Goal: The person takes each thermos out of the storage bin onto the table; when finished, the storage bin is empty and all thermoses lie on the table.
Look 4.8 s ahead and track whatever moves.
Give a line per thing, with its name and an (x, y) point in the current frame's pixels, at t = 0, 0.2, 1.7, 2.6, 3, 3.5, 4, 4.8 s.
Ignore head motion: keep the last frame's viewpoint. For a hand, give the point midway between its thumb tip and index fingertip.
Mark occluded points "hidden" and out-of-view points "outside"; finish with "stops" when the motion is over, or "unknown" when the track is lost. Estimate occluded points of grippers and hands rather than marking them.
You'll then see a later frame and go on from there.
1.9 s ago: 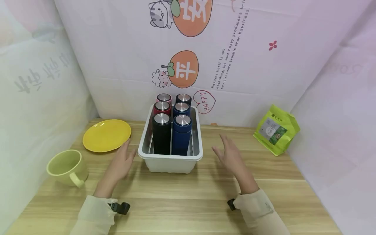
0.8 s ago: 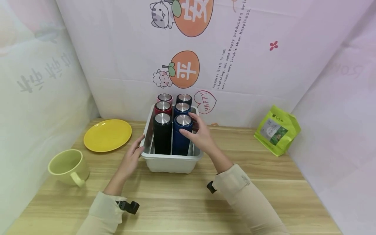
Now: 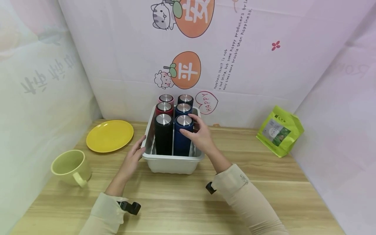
blue thermos: (183, 136) (183, 135) (226, 103) (247, 114) (247, 118) (250, 120) stops
right hand: (188, 122) (189, 120) (243, 74) (262, 92) (261, 98) (264, 101) (265, 102) (268, 99)

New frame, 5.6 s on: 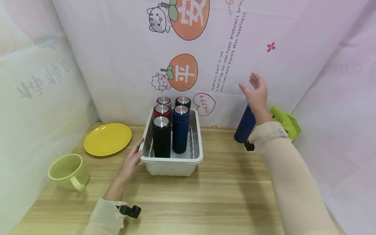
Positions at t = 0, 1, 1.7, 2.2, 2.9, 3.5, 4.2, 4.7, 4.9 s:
black thermos: (162, 138) (162, 138) (162, 138) (162, 138) (164, 136) (169, 125) (199, 102) (222, 102) (228, 107)
right hand: (250, 77) (193, 94) (172, 119) (166, 124) (168, 120) (176, 101) (212, 72) (237, 74) (241, 81)

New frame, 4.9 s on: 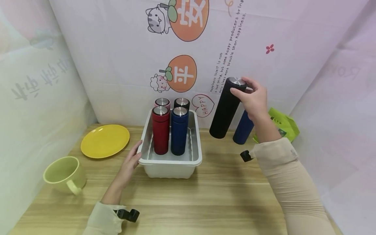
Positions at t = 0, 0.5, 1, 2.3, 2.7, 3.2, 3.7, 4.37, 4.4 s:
black thermos: (227, 108) (229, 117) (231, 121) stops
right hand: (240, 83) (242, 97) (241, 102) (240, 104) (241, 105) (241, 104) (210, 103) (185, 112) (185, 112)

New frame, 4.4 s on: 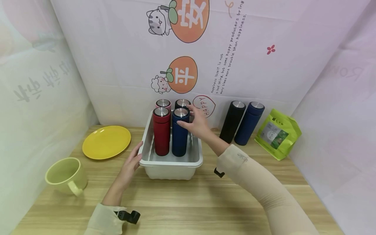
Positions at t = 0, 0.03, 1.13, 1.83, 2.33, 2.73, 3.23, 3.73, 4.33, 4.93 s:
blue thermos: (180, 133) (180, 133) (181, 131) (189, 115) (200, 105) (211, 103) (216, 106) (218, 113) (214, 120) (213, 122)
right hand: (186, 113) (186, 113) (185, 112) (197, 92) (212, 80) (223, 78) (230, 80) (229, 91) (223, 101) (221, 105)

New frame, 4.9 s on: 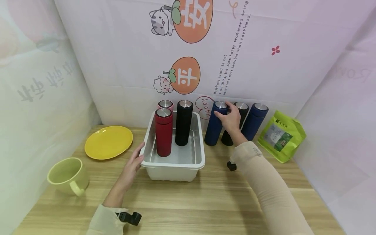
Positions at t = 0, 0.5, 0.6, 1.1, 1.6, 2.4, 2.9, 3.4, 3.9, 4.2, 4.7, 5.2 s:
right hand: (224, 106) (223, 106) (224, 107) (223, 107) (224, 106) (220, 94) (197, 95) (176, 102) (169, 112) stops

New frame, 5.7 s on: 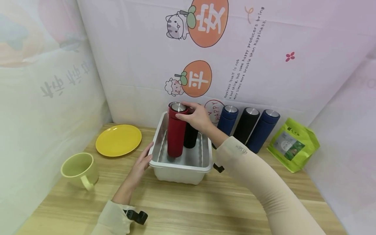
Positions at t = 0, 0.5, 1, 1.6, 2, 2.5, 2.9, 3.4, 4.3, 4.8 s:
red thermos: (177, 130) (189, 116) (214, 109) (240, 116) (252, 126) (262, 135) (267, 142) stops
right hand: (183, 108) (200, 90) (228, 79) (256, 88) (270, 101) (279, 114) (284, 123) (285, 127) (285, 126) (282, 122)

